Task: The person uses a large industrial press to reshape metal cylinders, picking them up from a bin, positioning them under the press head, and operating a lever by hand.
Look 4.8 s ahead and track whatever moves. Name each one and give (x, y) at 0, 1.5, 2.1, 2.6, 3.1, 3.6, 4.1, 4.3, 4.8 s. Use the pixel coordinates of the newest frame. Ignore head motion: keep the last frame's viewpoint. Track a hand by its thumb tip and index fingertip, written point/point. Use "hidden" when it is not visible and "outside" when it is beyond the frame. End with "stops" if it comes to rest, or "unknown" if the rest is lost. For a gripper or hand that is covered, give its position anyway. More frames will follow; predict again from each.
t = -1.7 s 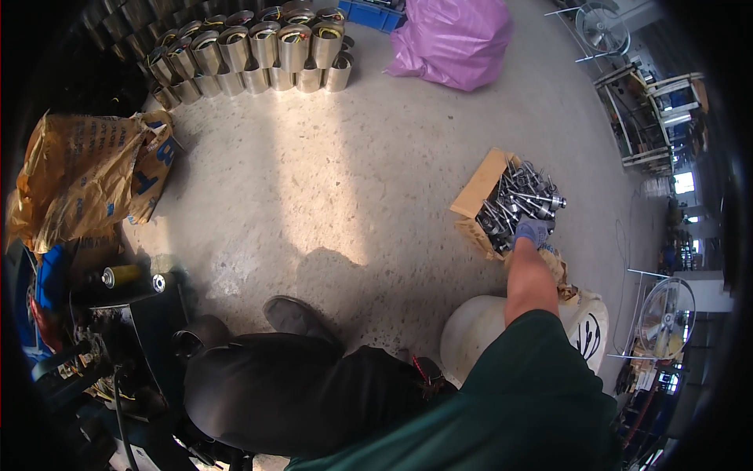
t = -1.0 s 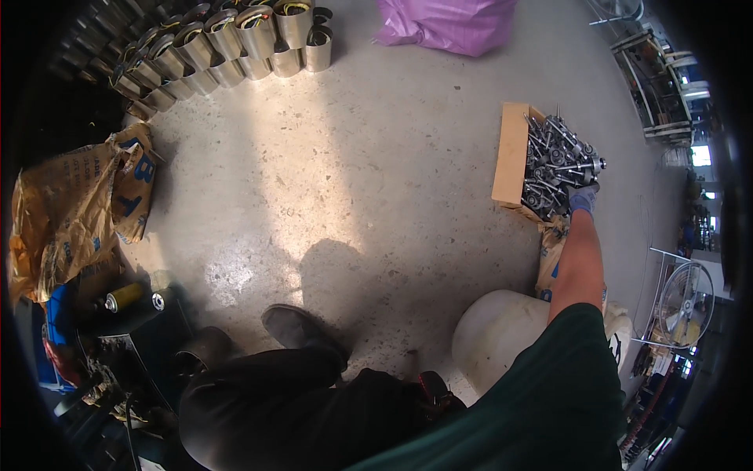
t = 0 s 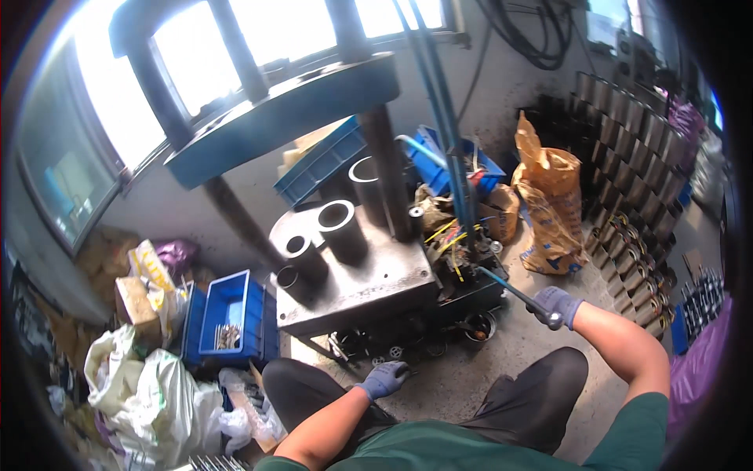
shiny steel motor casing: hidden (295, 455) (302, 452) (272, 439) (236, 300) (303, 195) (324, 199) stops
left hand: (407, 374)/(407, 368) (234, 470)/(232, 469) (317, 446)/(292, 459) (298, 440)/(260, 434) (231, 309)/(242, 291) (315, 197)/(288, 198) (333, 201)/(308, 192) (330, 202)/(299, 192) (334, 205)/(306, 190)
right hand: (540, 314)/(539, 314) (404, 294)/(397, 289) (470, 290)/(465, 292) (431, 288)/(430, 289) (420, 311)/(417, 302) (411, 311)/(400, 302) (406, 315)/(394, 304) (405, 318)/(392, 308) (420, 339)/(405, 323)

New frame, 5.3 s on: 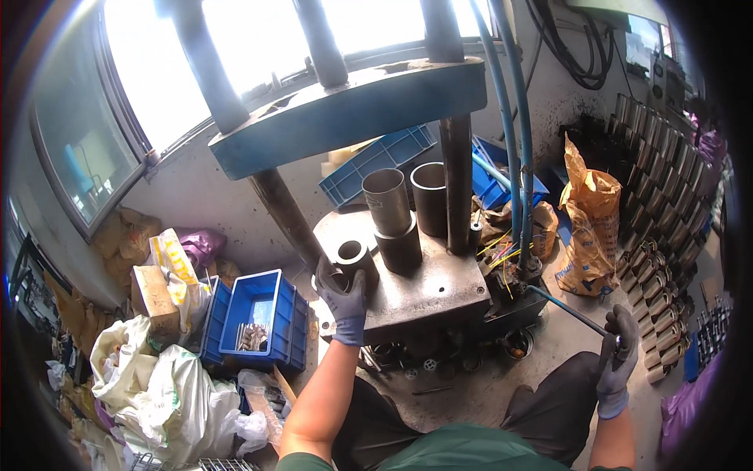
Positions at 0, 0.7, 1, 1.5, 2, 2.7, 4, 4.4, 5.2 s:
thick-walled steel sleeve: (354, 261) (356, 260) (373, 279) (388, 284) (357, 169) (366, 164) (386, 170) stops
small thin-walled steel tube: (331, 284) (331, 284) (331, 284) (331, 284) (331, 284) (331, 284) (346, 161) (361, 142) (371, 136)
blue press lever with ball knob: (573, 313) (561, 256) (557, 259) (563, 259) (565, 271) (571, 272) (551, 318) (549, 328) (556, 328)
left hand: (365, 276)/(325, 258) (371, 257)/(331, 233) (383, 286)/(346, 252) (388, 276)/(379, 267) (357, 163)/(335, 149) (383, 156)/(352, 145) (374, 164)/(333, 143) (385, 150)/(354, 144) (394, 142)/(360, 138)
right hand: (613, 338)/(617, 315) (596, 205)/(601, 193) (597, 209)/(601, 195) (596, 208)/(597, 197) (599, 222)/(595, 213) (598, 214)/(596, 214) (547, 388)/(574, 367) (567, 385)/(574, 374) (566, 392)/(573, 378)

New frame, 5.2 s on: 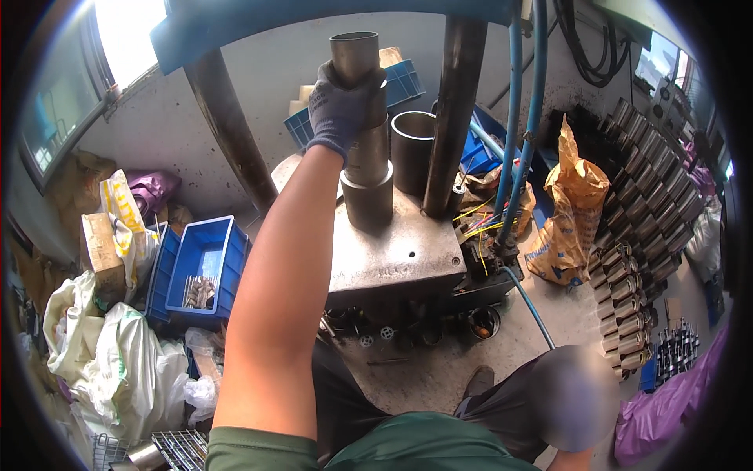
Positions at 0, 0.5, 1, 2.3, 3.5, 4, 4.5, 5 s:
small thin-walled steel tube: (356, 65) (357, 64) (356, 64) (336, 92) (357, 113) (359, 109) (380, 199) (308, 226)
blue press lever with ball knob: (535, 316) (531, 312) (534, 313) (532, 316) (552, 300) (555, 236) (561, 243) (554, 298)
left hand: (385, 74)/(342, 66) (387, 73)/(340, 66) (385, 74)/(341, 67) (354, 100)/(318, 84) (383, 114)/(340, 95) (378, 120)/(342, 97) (404, 201)/(371, 165) (321, 226)/(302, 201)
right hand: (543, 389)/(552, 374) (547, 382)/(550, 364) (561, 385)/(569, 359) (527, 392)/(527, 388) (564, 356)/(576, 333) (584, 165)/(581, 145) (593, 187)/(596, 168) (591, 325)/(597, 306)

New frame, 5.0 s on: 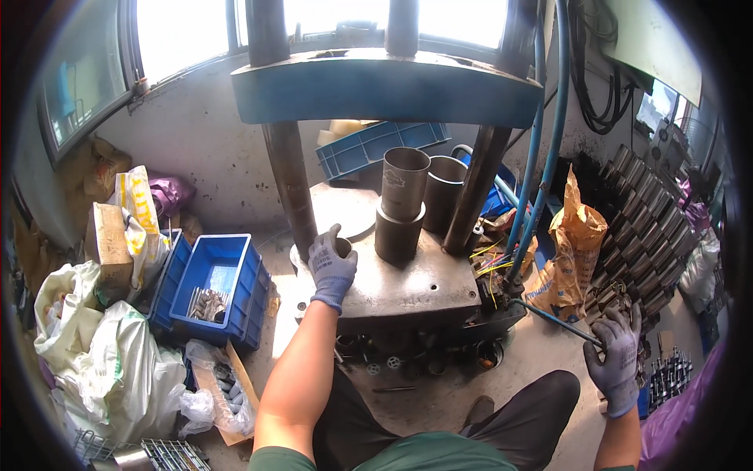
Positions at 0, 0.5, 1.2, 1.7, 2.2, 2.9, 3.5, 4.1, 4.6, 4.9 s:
shiny steel motor casing: (405, 184) (396, 186) (430, 178) (409, 180) (418, 170) (474, 293) (453, 303) (449, 295) (429, 295) (426, 290)
left hand: (351, 253)/(335, 227) (411, 242)/(411, 240) (438, 224)/(446, 234) (447, 242)/(443, 234) (459, 255)/(441, 234) (466, 322)/(445, 279) (461, 339)/(430, 283) (430, 298)/(437, 289) (398, 274)/(434, 280) (396, 272)/(431, 275)
right hand: (593, 344)/(599, 327) (434, 202)/(439, 170) (436, 156)/(445, 134) (410, 163)/(412, 148) (446, 161)/(437, 146) (492, 315)/(476, 293) (475, 335)/(478, 289) (488, 315)/(475, 300) (488, 314)/(473, 310) (487, 314)/(475, 318)

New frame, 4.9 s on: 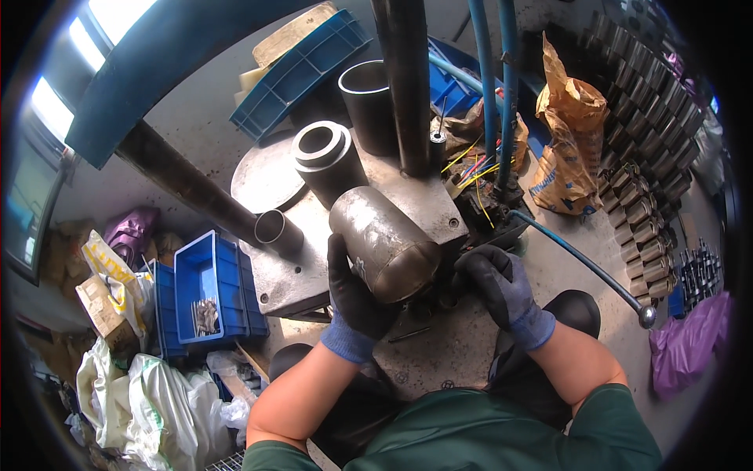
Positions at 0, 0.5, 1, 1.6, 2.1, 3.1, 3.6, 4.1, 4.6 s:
shiny steel motor casing: (384, 244) (428, 270) (434, 266) (439, 245) (419, 266) (411, 280) (406, 279) (414, 276) (416, 281)
left hand: (331, 238)/(387, 221) (431, 291)/(397, 227) (415, 288)/(441, 262) (397, 248)/(415, 238) (407, 258)/(409, 243) (363, 270)/(405, 248) (344, 256)/(398, 237) (365, 250)/(419, 238) (381, 261)/(421, 248)
right hand: (473, 259)/(458, 265) (484, 248)/(453, 260) (473, 267)/(435, 272) (483, 247)/(434, 250) (433, 312)/(451, 247) (443, 335)/(457, 263) (453, 322)/(459, 264) (450, 315)/(457, 259) (441, 332)/(452, 261)

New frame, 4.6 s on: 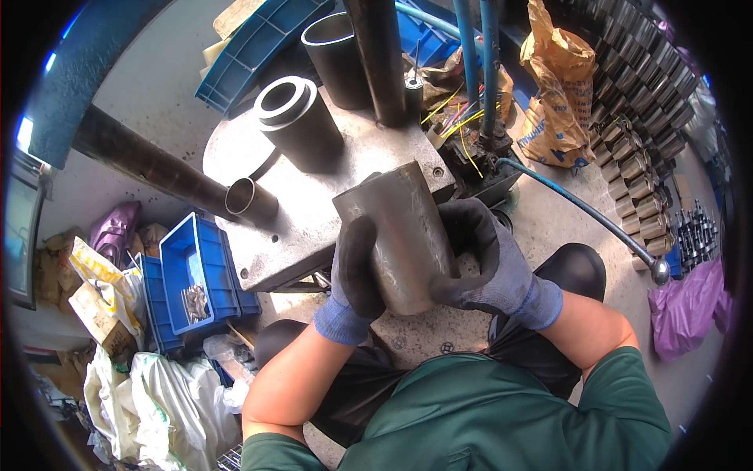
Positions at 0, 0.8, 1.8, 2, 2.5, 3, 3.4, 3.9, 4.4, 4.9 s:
shiny steel motor casing: (398, 238) (396, 236) (435, 202) (429, 196) (421, 191) (401, 199) (415, 199) (402, 202) (401, 208) (412, 222)
left hand: (355, 218)/(402, 201) (331, 213)/(396, 192) (361, 199)/(392, 196) (364, 197)/(381, 187) (360, 190)/(362, 178) (350, 194)/(342, 163) (373, 194)/(345, 161) (363, 194)/(338, 168) (377, 208)/(348, 165) (443, 275)/(362, 179)
right hand: (431, 294)/(437, 213) (442, 279)/(438, 217) (500, 187)/(456, 192) (498, 182)/(448, 191) (481, 213)/(476, 193) (468, 232)/(457, 218) (453, 214)/(448, 194) (457, 231)/(443, 214) (470, 198)/(434, 202) (424, 287)/(436, 192)

